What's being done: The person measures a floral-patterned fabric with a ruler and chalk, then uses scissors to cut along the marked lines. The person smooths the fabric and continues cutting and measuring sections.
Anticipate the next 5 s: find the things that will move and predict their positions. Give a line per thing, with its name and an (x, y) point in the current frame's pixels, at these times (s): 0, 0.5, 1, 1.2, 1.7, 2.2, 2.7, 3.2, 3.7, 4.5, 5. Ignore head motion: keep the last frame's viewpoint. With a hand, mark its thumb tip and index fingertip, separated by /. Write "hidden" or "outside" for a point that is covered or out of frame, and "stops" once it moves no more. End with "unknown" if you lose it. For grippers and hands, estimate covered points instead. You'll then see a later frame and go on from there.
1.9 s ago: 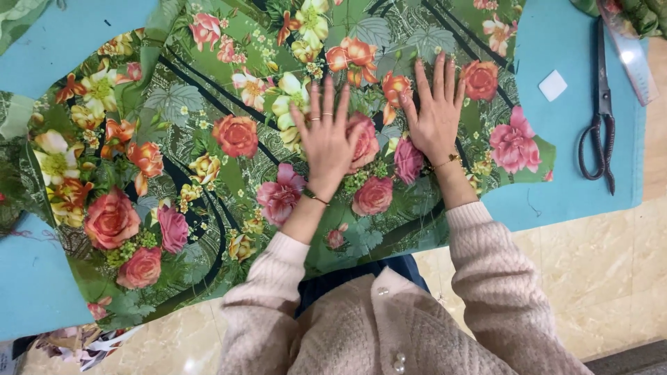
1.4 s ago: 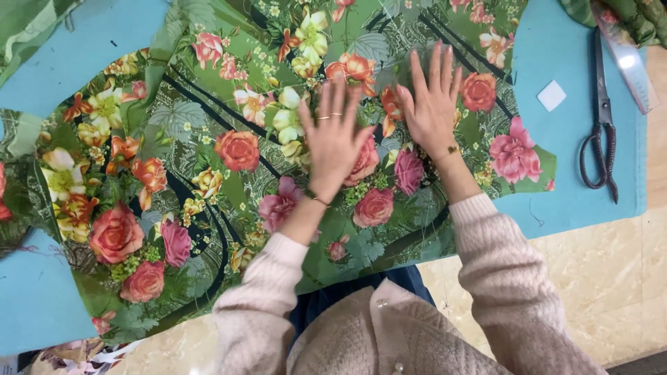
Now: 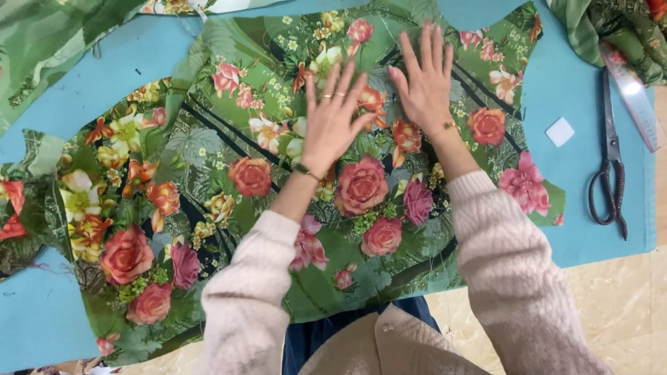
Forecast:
large dark-handled tailor's scissors: (612, 152) (612, 152) (612, 152) (612, 152) (612, 152) (612, 152) (612, 152) (612, 152) (611, 150) (621, 211) (587, 222)
left hand: (375, 113)/(364, 71) (332, 72)/(317, 34) (283, 61)/(266, 22) (284, 60)/(267, 22) (309, 62)/(286, 22) (412, 96)/(411, 54) (431, 108)/(418, 65) (504, 203)/(509, 160) (524, 206)/(524, 170) (560, 197)/(556, 198) (540, 205)/(543, 203)
right hand: (389, 68)/(404, 30) (381, 57)/(393, 19) (381, 56)/(393, 18) (394, 46)/(406, 10) (500, 110)/(515, 80) (533, 186)/(545, 160) (566, 208)/(585, 185) (581, 189)/(610, 166) (607, 193)/(638, 173) (631, 256)/(620, 227) (620, 245)/(567, 226)

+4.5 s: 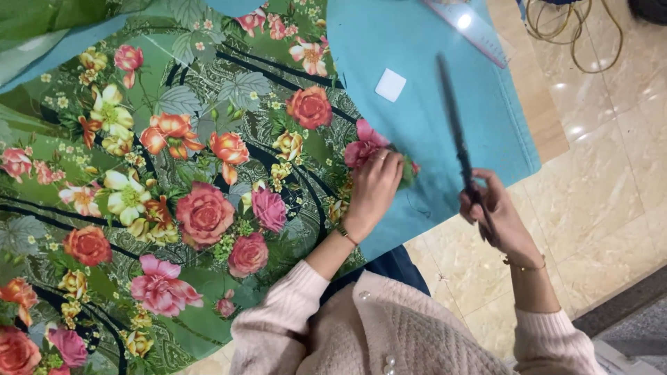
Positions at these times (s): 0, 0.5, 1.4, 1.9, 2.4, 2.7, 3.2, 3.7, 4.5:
large dark-handled tailor's scissors: (462, 154) (412, 185) (392, 179) (394, 181) (396, 184) (419, 168) (470, 117) (470, 111) (470, 111)
left hand: (401, 158)/(397, 161) (369, 180)/(370, 178) (367, 179)/(367, 176) (369, 178)/(369, 175) (367, 177)/(366, 175) (386, 174)/(384, 169) (405, 209)/(411, 193) (394, 209)/(393, 196) (385, 201)/(379, 184)
right hand: (469, 204)/(467, 171) (432, 206)/(401, 193) (390, 205)/(397, 176) (394, 208)/(399, 183) (400, 206)/(397, 188) (422, 198)/(420, 175) (456, 155)/(489, 123) (435, 160)/(448, 151) (446, 152)/(454, 143)

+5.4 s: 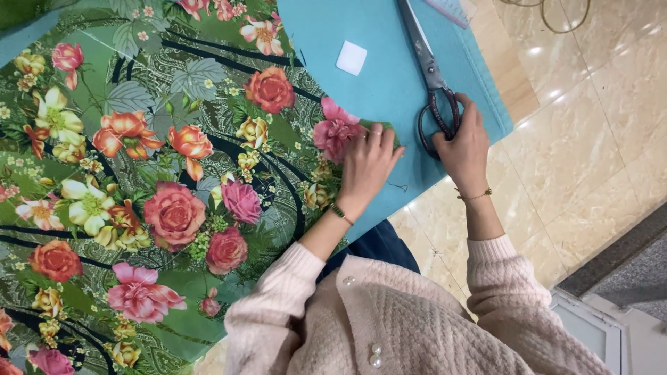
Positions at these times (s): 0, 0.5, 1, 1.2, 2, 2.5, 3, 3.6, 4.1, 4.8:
large dark-handled tailor's scissors: (432, 79) (429, 135) (386, 166) (382, 165) (379, 166) (378, 167) (364, 165) (357, 158) (348, 157) (340, 150)
left hand: (402, 149)/(385, 135) (372, 151)/(370, 150) (350, 169)/(350, 166) (351, 168)/(349, 167) (351, 168)/(348, 167) (350, 169)/(347, 168) (345, 172)/(343, 170) (341, 171)/(340, 171) (336, 172)/(335, 171) (330, 173)/(328, 171)
right hand: (443, 139)/(457, 96) (442, 179)/(430, 146) (415, 187)/(385, 175) (407, 188)/(383, 171) (401, 185)/(376, 171) (399, 185)/(377, 176) (385, 182)/(362, 181) (370, 182)/(361, 167) (364, 180)/(351, 170) (347, 173)/(349, 160)

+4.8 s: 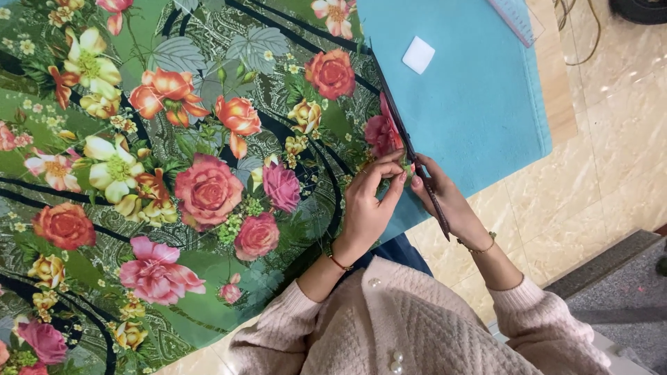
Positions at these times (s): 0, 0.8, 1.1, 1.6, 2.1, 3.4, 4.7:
large dark-handled tailor's scissors: (409, 149) (426, 149) (479, 136) (501, 94) (505, 86) (492, 115) (492, 115)
white square tailor's chalk: (418, 55) (418, 55) (418, 55) (418, 55) (418, 55) (425, 216) outside
left hand: (403, 172)/(402, 170) (414, 165)/(413, 163) (451, 171)/(445, 148) (425, 198)/(422, 160) (420, 201)/(412, 155) (256, 290)/(221, 268) (333, 238)/(293, 209)
right hand: (411, 174)/(406, 160) (440, 170)/(413, 158) (488, 163)/(463, 149) (479, 133)/(515, 98) (489, 122)/(516, 85) (434, 214)/(428, 213) outside

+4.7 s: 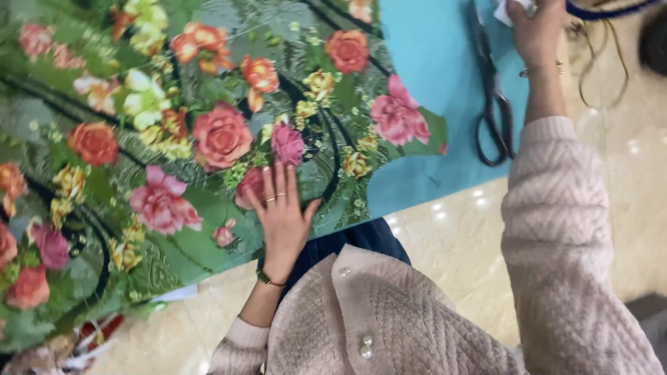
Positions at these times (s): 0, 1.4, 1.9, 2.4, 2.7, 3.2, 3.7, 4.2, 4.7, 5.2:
white square tailor's chalk: (507, 10) hidden (417, 334) (393, 319) (339, 311) (295, 322) (296, 322) (298, 320) (305, 317) (309, 318)
clear ruler with red markings: hidden hidden (446, 245) (415, 231) (343, 204) (297, 182) (302, 185) (304, 183) stops
left hand: (323, 199)/(291, 164) (159, 238)/(123, 205) (278, 188)/(272, 138) (290, 193)/(303, 150) (285, 204)/(285, 161) (296, 213)/(295, 172) (303, 210)/(304, 168) (305, 206)/(304, 168) (306, 206)/(305, 167) (302, 205)/(300, 174)

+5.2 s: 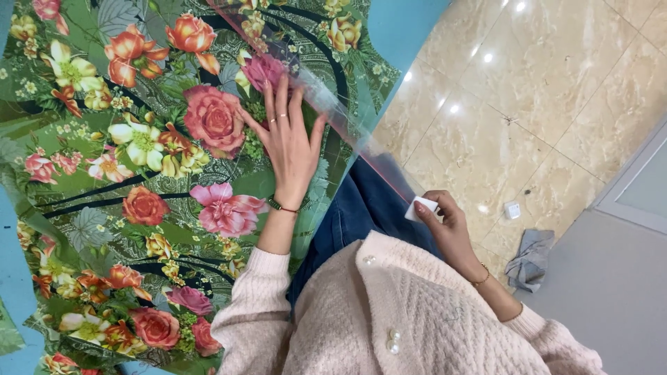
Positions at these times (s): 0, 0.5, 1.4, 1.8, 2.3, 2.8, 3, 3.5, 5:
white square tailor's chalk: (421, 209) (457, 189) (427, 203) (420, 213) (420, 211) (422, 210) (425, 203) (338, 86) (372, 127)
clear ruler with red markings: (321, 99) (407, 80) (319, 92) (320, 102) (323, 106) (324, 105) (323, 105) (325, 109) (331, 117)
left hand: (327, 114)/(302, 88) (337, 137)/(322, 115) (342, 144)/(314, 107) (335, 122)/(305, 90) (333, 119)/(305, 89) (335, 118)/(306, 90) (336, 119)/(305, 91) (334, 119)/(305, 87) (339, 115)/(312, 88)
right hand: (416, 204)/(418, 206) (454, 181)/(455, 185) (421, 198)/(423, 202) (413, 207)/(415, 209) (415, 206)/(418, 206) (415, 206)/(418, 206) (418, 197)/(423, 197) (337, 88)/(338, 70) (369, 132)/(365, 121)

